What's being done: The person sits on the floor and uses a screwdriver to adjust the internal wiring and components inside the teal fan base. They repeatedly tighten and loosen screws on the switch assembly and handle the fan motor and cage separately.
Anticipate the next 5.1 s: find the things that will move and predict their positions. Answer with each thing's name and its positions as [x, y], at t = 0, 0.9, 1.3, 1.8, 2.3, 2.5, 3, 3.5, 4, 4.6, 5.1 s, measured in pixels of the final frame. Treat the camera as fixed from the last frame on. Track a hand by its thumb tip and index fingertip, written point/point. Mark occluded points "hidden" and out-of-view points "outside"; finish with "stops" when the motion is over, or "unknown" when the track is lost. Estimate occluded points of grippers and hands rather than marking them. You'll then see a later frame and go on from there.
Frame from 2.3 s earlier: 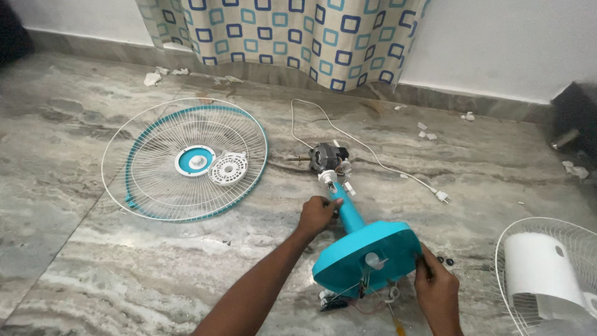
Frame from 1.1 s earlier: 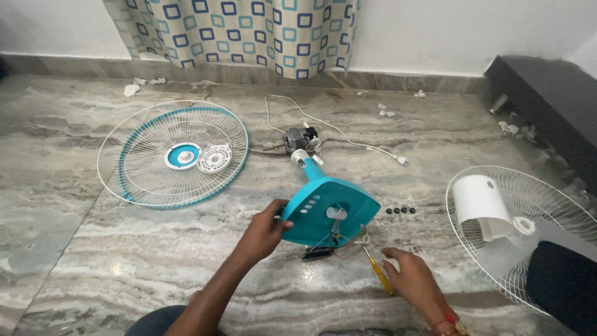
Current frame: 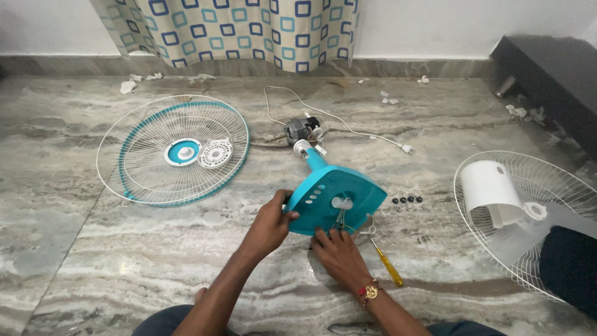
black switch assembly with white buttons: [320, 243] [334, 236] [355, 213] [329, 226] [318, 234] [318, 235] [318, 235] [322, 237] [330, 239] stops
left hand: [296, 212]/[292, 197] [293, 213]/[288, 199] [288, 217]/[286, 199] [288, 217]/[285, 199] [290, 218]/[286, 199] [290, 218]/[286, 200] [290, 218]/[287, 200] [290, 218]/[285, 200] [293, 219]/[285, 200] [317, 243]/[309, 253] [448, 263]/[445, 220]
right hand: [322, 251]/[317, 240] [330, 250]/[338, 236] [361, 218]/[365, 211] [324, 237]/[334, 223] [313, 243]/[318, 230] [314, 244]/[319, 228] [314, 245]/[319, 234] [322, 245]/[323, 227] [367, 222]/[369, 214] [416, 222]/[420, 219] [448, 213]/[403, 218]

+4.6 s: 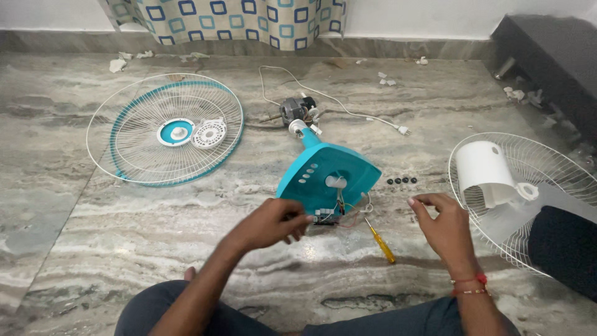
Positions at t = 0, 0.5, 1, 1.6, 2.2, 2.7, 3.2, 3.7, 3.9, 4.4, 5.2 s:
black switch assembly with white buttons: [325, 217] [325, 217] [325, 217] [325, 217] [328, 218] [328, 218] [330, 218] [324, 219] [325, 219] [324, 208] [323, 203]
left hand: [311, 218]/[303, 229] [437, 239]/[437, 198] [370, 226]/[381, 207] [262, 157]/[264, 155] [273, 156]/[282, 161] [275, 160]/[282, 165] [275, 162]/[281, 166] [274, 162]/[263, 158] [287, 171]/[278, 169] [323, 221]/[319, 197] [319, 208]/[317, 202]
right hand: [409, 201]/[412, 198] [441, 194]/[397, 198] [471, 184]/[455, 186] [351, 238]/[357, 232] [308, 224]/[342, 215] [311, 222]/[347, 213] [314, 224]/[354, 210] [325, 225]/[345, 215] [333, 215]/[327, 217] [346, 199]/[328, 218] [331, 217]/[340, 190]

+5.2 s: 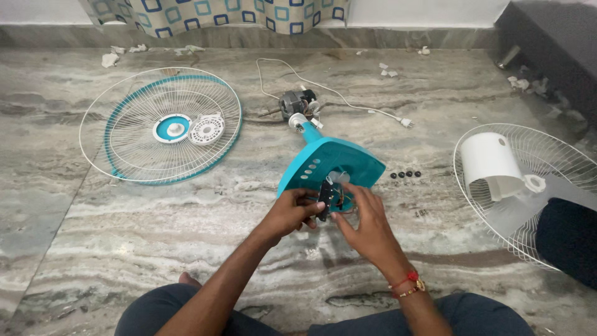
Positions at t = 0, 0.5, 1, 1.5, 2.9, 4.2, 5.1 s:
black switch assembly with white buttons: [326, 199] [330, 197] [336, 188] [341, 185] [314, 224] [341, 196] [341, 196]
left hand: [323, 205]/[319, 198] [329, 214]/[322, 194] [306, 184]/[301, 178] [274, 174]/[270, 165] [282, 210]/[276, 191] [302, 150]/[292, 149] [322, 139]/[324, 145]
right hand: [335, 214]/[344, 186] [335, 203]/[339, 194] [343, 192]/[344, 182] [349, 189]/[352, 179] [322, 237]/[318, 218] [353, 153]/[351, 130] [376, 139]/[362, 126]

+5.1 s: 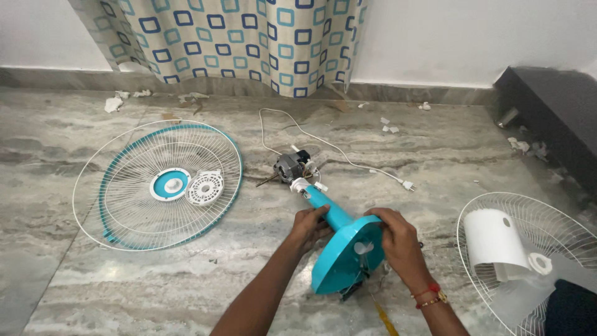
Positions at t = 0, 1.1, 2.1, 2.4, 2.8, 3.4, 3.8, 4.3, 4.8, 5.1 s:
teal fan base with motor: [347, 250] [364, 250] [374, 253] [376, 257] [373, 266] [368, 262] [372, 258] [374, 257] stops
left hand: [327, 206]/[329, 209] [252, 213]/[244, 207] [238, 228]/[239, 229] [234, 242]/[235, 237] [208, 245]/[210, 239] [259, 223]/[251, 201] [248, 225]/[256, 199] [248, 228]/[256, 199] [270, 208]/[274, 193] [270, 206]/[271, 195]
right hand: [387, 226]/[372, 210] [393, 220]/[374, 209] [389, 218]/[373, 208] [387, 222]/[372, 209] [382, 230]/[370, 215] [398, 244]/[394, 218] [393, 260]/[399, 230] [392, 262]/[398, 237] [396, 267]/[402, 247] [398, 263]/[404, 245]

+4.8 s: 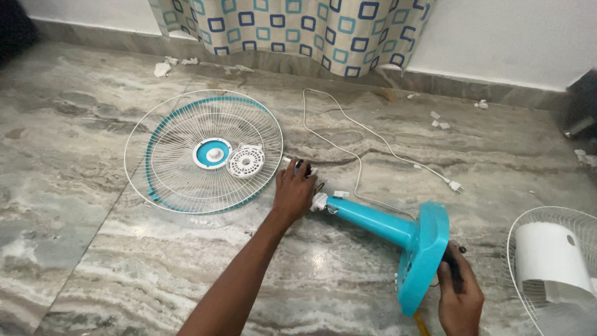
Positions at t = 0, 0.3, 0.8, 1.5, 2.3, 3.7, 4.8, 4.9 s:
teal fan base with motor: [422, 252] [423, 250] [422, 250] [424, 250] [422, 255] [430, 246] [437, 253] [440, 254]
left hand: [312, 189]/[317, 175] [311, 187]/[314, 176] [316, 186]/[325, 179] [310, 186]/[322, 178] [285, 209]/[271, 182] [286, 222]/[280, 215] [315, 253]/[293, 231] [323, 255]/[301, 235]
right hand: [442, 266]/[450, 247] [444, 263]/[452, 245] [442, 261]/[444, 248] [444, 260]/[446, 246] [415, 287]/[417, 284] [442, 280]/[436, 277] [453, 297]/[445, 285] [447, 296]/[445, 281]

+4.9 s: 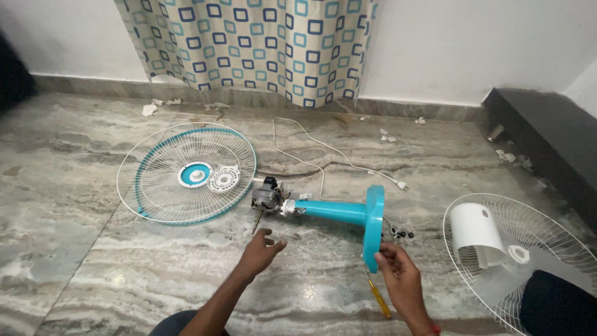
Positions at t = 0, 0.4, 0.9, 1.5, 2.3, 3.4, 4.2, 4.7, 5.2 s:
teal fan base with motor: [372, 225] [371, 226] [372, 226] [371, 228] [338, 228] [305, 218] [305, 222] [308, 224] [310, 225]
black switch assembly with white buttons: [377, 266] [377, 266] [377, 266] [377, 266] [377, 266] [377, 266] [309, 264] stops
left hand: [285, 242]/[268, 230] [294, 215]/[291, 220] [307, 206]/[306, 216] [329, 203]/[323, 206] [330, 191]/[330, 203] [257, 232]/[258, 225] [309, 279]/[309, 263] stops
right hand: [380, 257]/[380, 248] [389, 237]/[389, 228] [387, 205]/[380, 165] [374, 201]/[362, 190] [358, 199]/[359, 195] [330, 197]/[333, 197] [322, 202]/[331, 204] [327, 207]/[331, 206] [337, 234]/[346, 203]

